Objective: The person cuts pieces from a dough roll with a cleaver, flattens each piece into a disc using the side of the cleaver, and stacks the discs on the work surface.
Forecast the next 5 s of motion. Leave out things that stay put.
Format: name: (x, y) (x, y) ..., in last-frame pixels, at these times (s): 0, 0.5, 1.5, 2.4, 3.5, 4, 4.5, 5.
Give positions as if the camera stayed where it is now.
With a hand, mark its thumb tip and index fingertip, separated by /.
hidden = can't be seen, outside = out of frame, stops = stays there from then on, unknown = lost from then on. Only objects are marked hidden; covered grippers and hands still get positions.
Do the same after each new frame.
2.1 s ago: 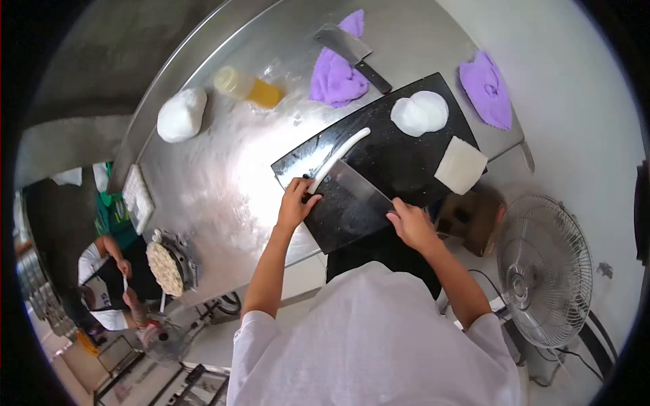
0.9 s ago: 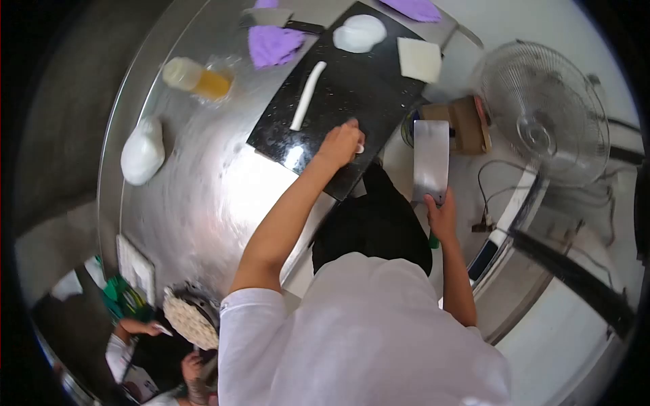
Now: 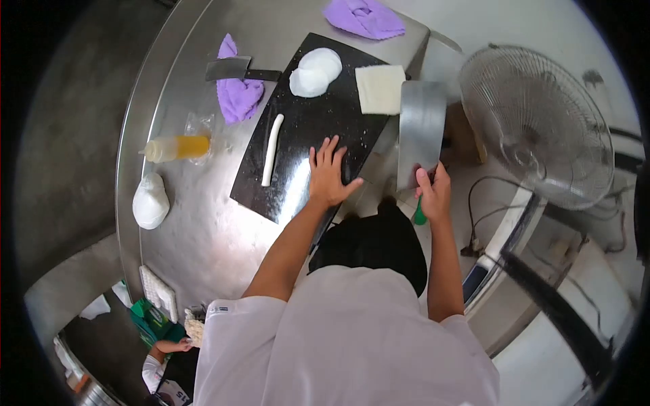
green-handled cleaver: (420, 142) (398, 76) (364, 196) (327, 187) (337, 178) (337, 173) (337, 170) (339, 161)
left hand: (362, 177)/(343, 144) (363, 180)/(345, 155) (329, 143)/(300, 125) (349, 194)/(358, 149) (362, 188)/(368, 142) (363, 182)/(367, 138) (366, 172)/(360, 128) (365, 158)/(350, 114)
right hand: (416, 164)/(417, 162) (396, 88)/(403, 102) (366, 224)/(378, 215) (332, 214)/(352, 194) (348, 215)/(367, 195) (356, 209)/(372, 185) (362, 202)/(370, 173) (366, 184)/(372, 153)

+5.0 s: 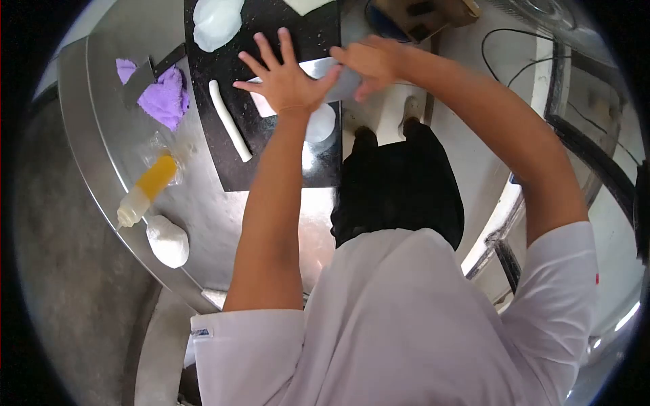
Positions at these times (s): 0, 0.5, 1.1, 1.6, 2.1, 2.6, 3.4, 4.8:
green-handled cleaver: (307, 85) (308, 79) (323, 81) (305, 80) (323, 87) (329, 172) (308, 140) (301, 91)
small white dough piece: (318, 123) (318, 123) (318, 123) (318, 123) (318, 123) (316, 130) (230, 77) (211, 43)
right hand: (357, 93)/(343, 54) (360, 94)/(340, 51) (371, 101)/(358, 59) (342, 107)/(346, 68) (348, 123)/(353, 100) (360, 193)/(364, 169) (346, 150)/(344, 128) (347, 76)/(334, 63)

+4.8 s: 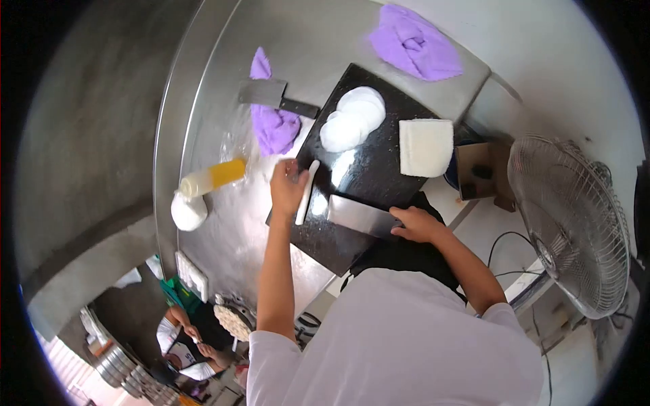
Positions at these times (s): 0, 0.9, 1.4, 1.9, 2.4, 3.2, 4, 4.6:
green-handled cleaver: (364, 217) (310, 236) (312, 236) (302, 240) (299, 229) (407, 246) (436, 144) (435, 158)
long white dough roll: (307, 192) (294, 213) (292, 209) (295, 208) (299, 204) stops
small white dough piece: hidden hidden hidden (284, 242) (271, 245) (347, 247) hidden hidden
left hand: (305, 170)/(296, 159) (293, 241)/(289, 237) (289, 237)/(285, 234) (290, 235)/(287, 233) (279, 237)/(276, 239) (346, 241)/(349, 216) (381, 240)/(362, 211) (379, 244)/(371, 220)
right hand: (394, 231)/(394, 214) (338, 249)/(335, 240) (334, 254)/(329, 244) (326, 259)/(325, 249) (317, 249)/(319, 237) (398, 267)/(408, 263) (438, 162)/(441, 172) (430, 177)/(439, 190)

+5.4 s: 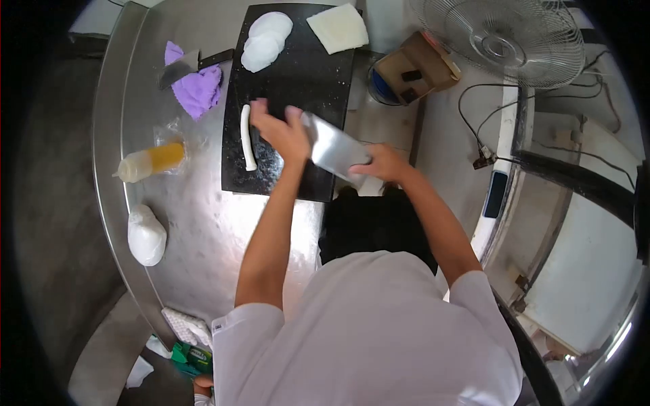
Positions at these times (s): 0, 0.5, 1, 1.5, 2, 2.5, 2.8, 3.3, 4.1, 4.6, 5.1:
green-handled cleaver: (336, 150) (306, 115) (309, 113) (311, 107) (314, 117) (314, 116) (324, 122) (318, 111) (323, 106) (324, 100) (322, 109)
left hand: (296, 104)/(263, 98) (333, 109)/(313, 67) (335, 110)/(324, 67) (337, 108)/(330, 62) (338, 109)/(318, 66) (340, 104)/(314, 64) (353, 117)/(334, 77) (344, 99)/(316, 62) (350, 98)/(326, 57) (348, 94)/(335, 51) (340, 112)/(344, 68)
right hand: (352, 166)/(363, 154) (335, 149)/(344, 119) (334, 141)/(344, 114) (333, 143)/(344, 115) (341, 138)/(343, 110) (347, 135)/(344, 105) (361, 147)/(361, 115) (354, 127)/(346, 95) (356, 128)/(350, 95) (352, 127)/(351, 94) (342, 140)/(349, 108)

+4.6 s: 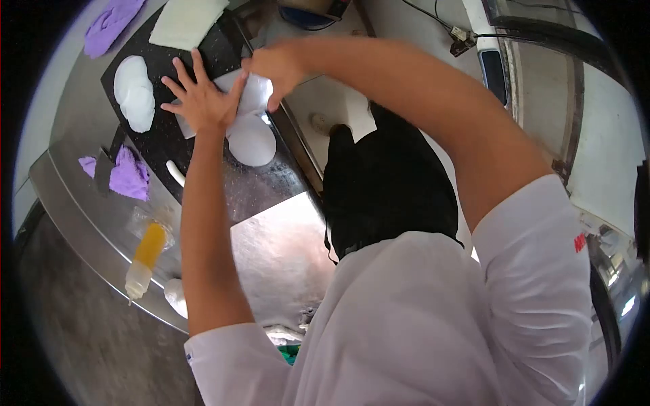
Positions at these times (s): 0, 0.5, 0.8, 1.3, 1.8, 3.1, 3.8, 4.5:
green-handled cleaver: (225, 101) (231, 112) (215, 101) (308, 141) (267, 83) (235, 108) (252, 71) (194, 121)
small white dough piece: (252, 141) (252, 141) (252, 141) (252, 141) (254, 150) (147, 120) stops
left hand: (247, 72)/(197, 46) (252, 99)/(215, 56) (237, 81)/(192, 48) (245, 139)/(255, 115) (239, 141)/(246, 129) (115, 98)/(92, 91) (130, 68)/(121, 63) (140, 206)/(123, 204)
right hand: (275, 105)/(250, 69) (276, 126)/(261, 84) (255, 104)/(241, 73) (337, 166)/(333, 140) (301, 100)/(300, 73) (267, 86)/(266, 72) (271, 81)/(256, 69) (216, 93)/(212, 85)

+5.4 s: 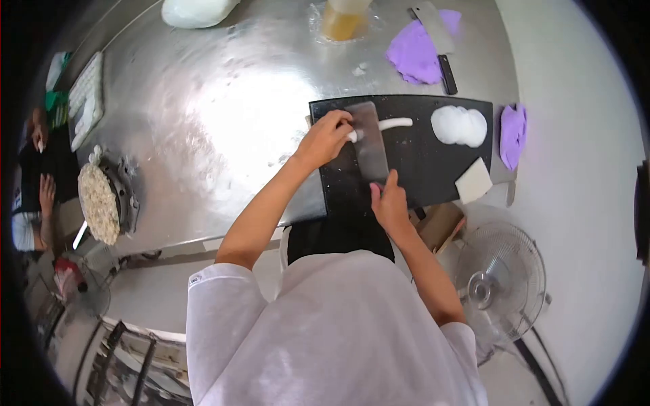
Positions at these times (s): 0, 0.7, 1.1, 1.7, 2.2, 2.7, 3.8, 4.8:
green-handled cleaver: (370, 145) (434, 239) (468, 238) (491, 197) (453, 218) (390, 242) (402, 188) (402, 195)
small white dough piece: (352, 135) (375, 201) hidden hidden hidden (369, 195) stops
left hand: (349, 139)/(351, 132) (380, 193)/(394, 188) (406, 227)/(425, 202) (400, 218)/(410, 191) (416, 207)/(426, 188) (432, 174)/(429, 148) (405, 213)/(440, 194) (411, 211)/(440, 186)
right hand: (370, 179)/(383, 168) (413, 255)/(416, 257) (455, 254)/(450, 250) (480, 205)/(472, 204) (446, 228)/(436, 231) (381, 258)/(374, 263) (380, 216)/(399, 213) (390, 226)/(412, 213)

